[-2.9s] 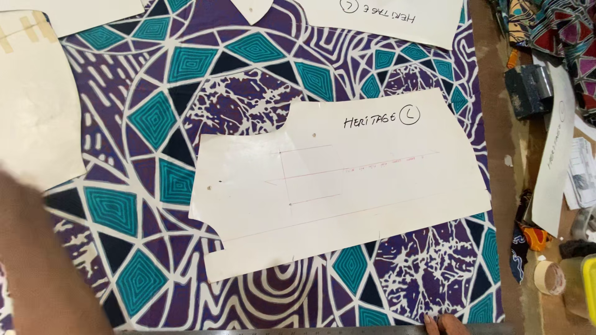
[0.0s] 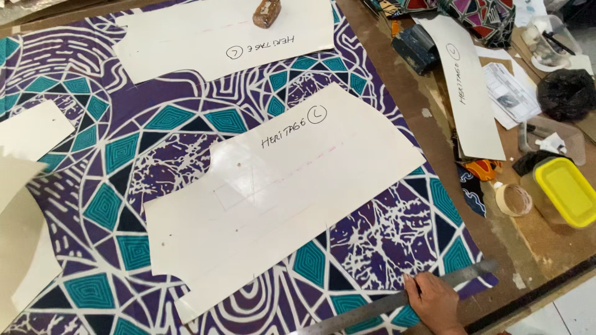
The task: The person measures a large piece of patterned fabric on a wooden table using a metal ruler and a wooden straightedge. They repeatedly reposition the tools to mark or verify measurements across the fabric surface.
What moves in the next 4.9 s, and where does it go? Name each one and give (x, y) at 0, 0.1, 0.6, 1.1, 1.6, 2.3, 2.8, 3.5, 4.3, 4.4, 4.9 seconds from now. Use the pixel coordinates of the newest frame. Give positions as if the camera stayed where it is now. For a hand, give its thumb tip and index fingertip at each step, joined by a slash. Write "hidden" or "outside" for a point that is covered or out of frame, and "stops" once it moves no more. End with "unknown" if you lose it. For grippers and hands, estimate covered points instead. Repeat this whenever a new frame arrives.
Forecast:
long metal ruler: (321, 326) outside outside outside outside outside outside outside outside outside outside
large white shirt pattern piece marked HERITAGE L: (275, 191) (275, 191) (275, 191) (275, 191) (275, 191) (294, 201) (298, 208) (326, 235) (330, 225) (326, 217) (307, 139)
right hand: (407, 279)/(421, 292) (408, 281)/(424, 296) (415, 286)/(429, 298) (421, 290)/(432, 296) (418, 192)/(415, 193) (397, 159)/(400, 159) (397, 157)/(401, 155) (444, 210)/(442, 205) (419, 194)/(413, 191) (414, 183)/(409, 182) (393, 130)/(391, 131)

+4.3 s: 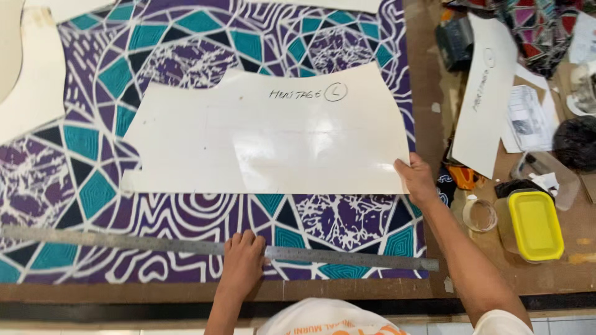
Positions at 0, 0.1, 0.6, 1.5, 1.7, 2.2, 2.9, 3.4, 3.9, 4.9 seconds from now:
long metal ruler: (216, 248) (215, 254) (224, 257) (199, 209) (218, 208) (213, 210) (217, 202) (222, 202) (246, 204) (223, 205)
large white shirt pattern piece marked HERITAGE L: (275, 135) (270, 125) (286, 39) (318, 109) stops
left hand: (266, 258)/(262, 247) (265, 262)/(261, 249) (263, 263)/(264, 253) (249, 218)/(252, 210) (247, 213)/(248, 204) (171, 210)/(140, 206) (179, 207)/(152, 201) (174, 217)/(155, 209) (172, 221)/(153, 214) (172, 209)/(151, 203)
right hand: (396, 159)/(393, 156) (395, 146)/(392, 144) (404, 82)/(401, 83) (350, 232)/(348, 215) (350, 229)/(348, 212) (351, 225)/(349, 210) (358, 220)/(365, 208) (386, 215)/(391, 208) (419, 217)/(429, 209) (422, 223)/(427, 213)

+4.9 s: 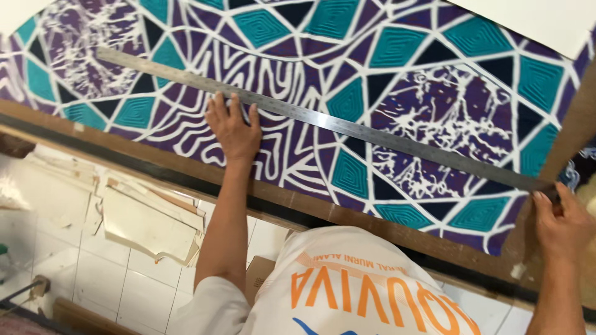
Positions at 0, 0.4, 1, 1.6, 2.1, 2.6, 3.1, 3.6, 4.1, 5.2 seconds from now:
long metal ruler: (303, 114) (305, 116) (306, 116) (304, 115) (300, 112) (311, 114) (313, 115) stops

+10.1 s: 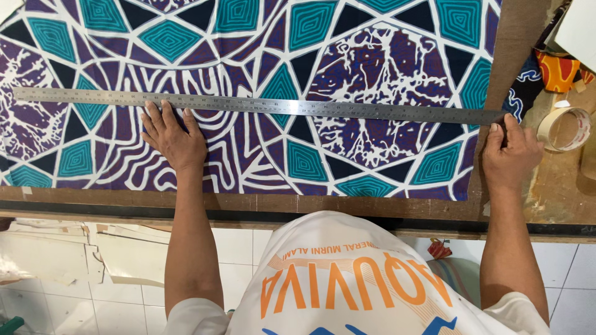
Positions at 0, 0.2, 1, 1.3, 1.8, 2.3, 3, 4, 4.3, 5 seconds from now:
long metal ruler: (256, 105) (254, 105) (277, 106) (279, 106) (273, 104) (266, 105) (279, 106) (260, 105) (265, 101) (247, 102)
left hand: (187, 111)/(165, 103) (186, 110)/(163, 102) (192, 112)/(170, 104) (190, 114)/(169, 103) (189, 112)/(170, 102) (189, 111)/(167, 101) (193, 111)/(172, 103) (189, 113)/(168, 103) (192, 110)/(174, 101) (190, 145)/(171, 131)
right hand: (497, 136)/(504, 126) (495, 135)/(503, 124) (500, 127)/(511, 118) (502, 126)/(512, 117) (500, 126)/(507, 117) (501, 128)/(507, 120) (500, 125)/(510, 116) (418, 184)/(431, 192) (423, 186)/(435, 195) (449, 190)/(452, 207)

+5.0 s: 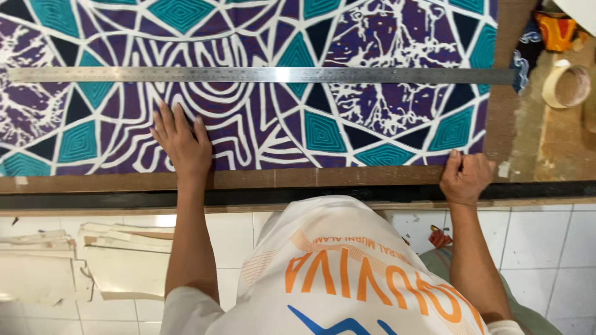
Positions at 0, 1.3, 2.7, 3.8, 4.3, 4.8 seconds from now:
long metal ruler: (256, 74) (271, 84) (239, 85) (238, 85) (241, 87) (244, 88)
left hand: (199, 120)/(179, 106) (142, 98)/(150, 114) (141, 99)/(122, 93) (145, 93)/(123, 89) (139, 99)/(128, 97) (141, 101)/(127, 96)
right hand: (456, 152)/(460, 168) (436, 95)/(451, 77) (433, 93)/(449, 77) (438, 95)/(454, 81) stops

